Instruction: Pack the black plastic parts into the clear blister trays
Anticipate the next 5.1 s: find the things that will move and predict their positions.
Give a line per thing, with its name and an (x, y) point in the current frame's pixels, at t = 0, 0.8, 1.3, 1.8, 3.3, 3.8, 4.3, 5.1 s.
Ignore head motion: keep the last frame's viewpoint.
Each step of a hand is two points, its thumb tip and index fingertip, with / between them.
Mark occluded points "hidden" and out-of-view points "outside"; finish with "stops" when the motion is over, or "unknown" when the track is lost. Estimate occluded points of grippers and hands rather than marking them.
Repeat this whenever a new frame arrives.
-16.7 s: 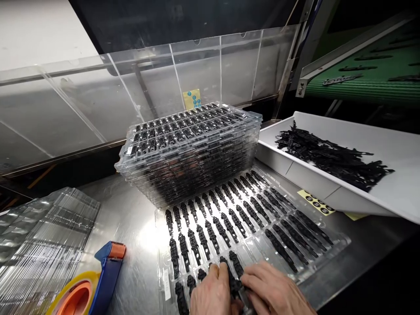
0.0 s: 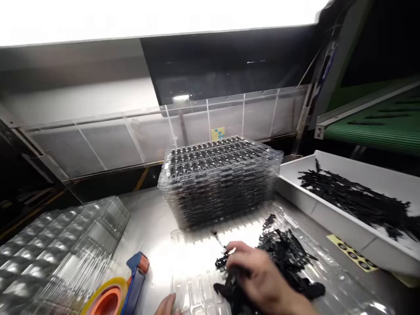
bunch of black plastic parts: (272, 271) (264, 267) (277, 258) stops
slim black plastic part: hidden hidden hidden hidden hidden (232, 260) (219, 236) (197, 248)
right hand: (241, 270)/(233, 270) (251, 286)/(255, 293) (191, 242)/(186, 240) (192, 244)/(189, 243) (242, 251)/(240, 257) (242, 260)/(235, 257) (226, 236)/(222, 237) (197, 245)/(200, 252)

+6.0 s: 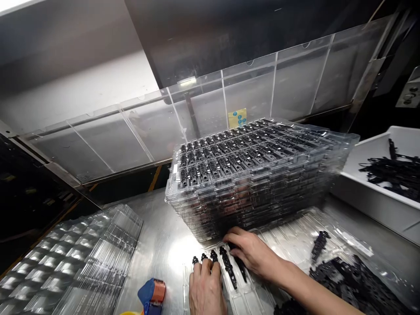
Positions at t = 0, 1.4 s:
left hand: (210, 277)/(220, 266) (220, 273)/(226, 258)
right hand: (235, 249)/(222, 244) (238, 265)/(232, 267)

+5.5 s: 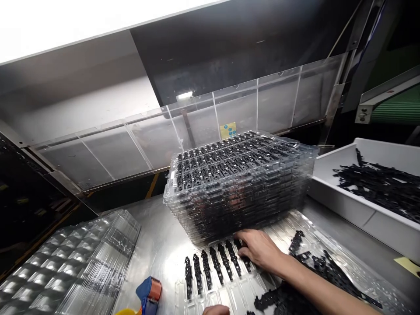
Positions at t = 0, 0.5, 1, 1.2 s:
slim black plastic part: hidden (268, 296) (263, 249) (265, 247)
slim black plastic part: hidden hidden (231, 265) (226, 246)
right hand: (243, 250)/(236, 242) (279, 305)/(264, 294) (255, 236)/(254, 238) (256, 236)/(252, 236)

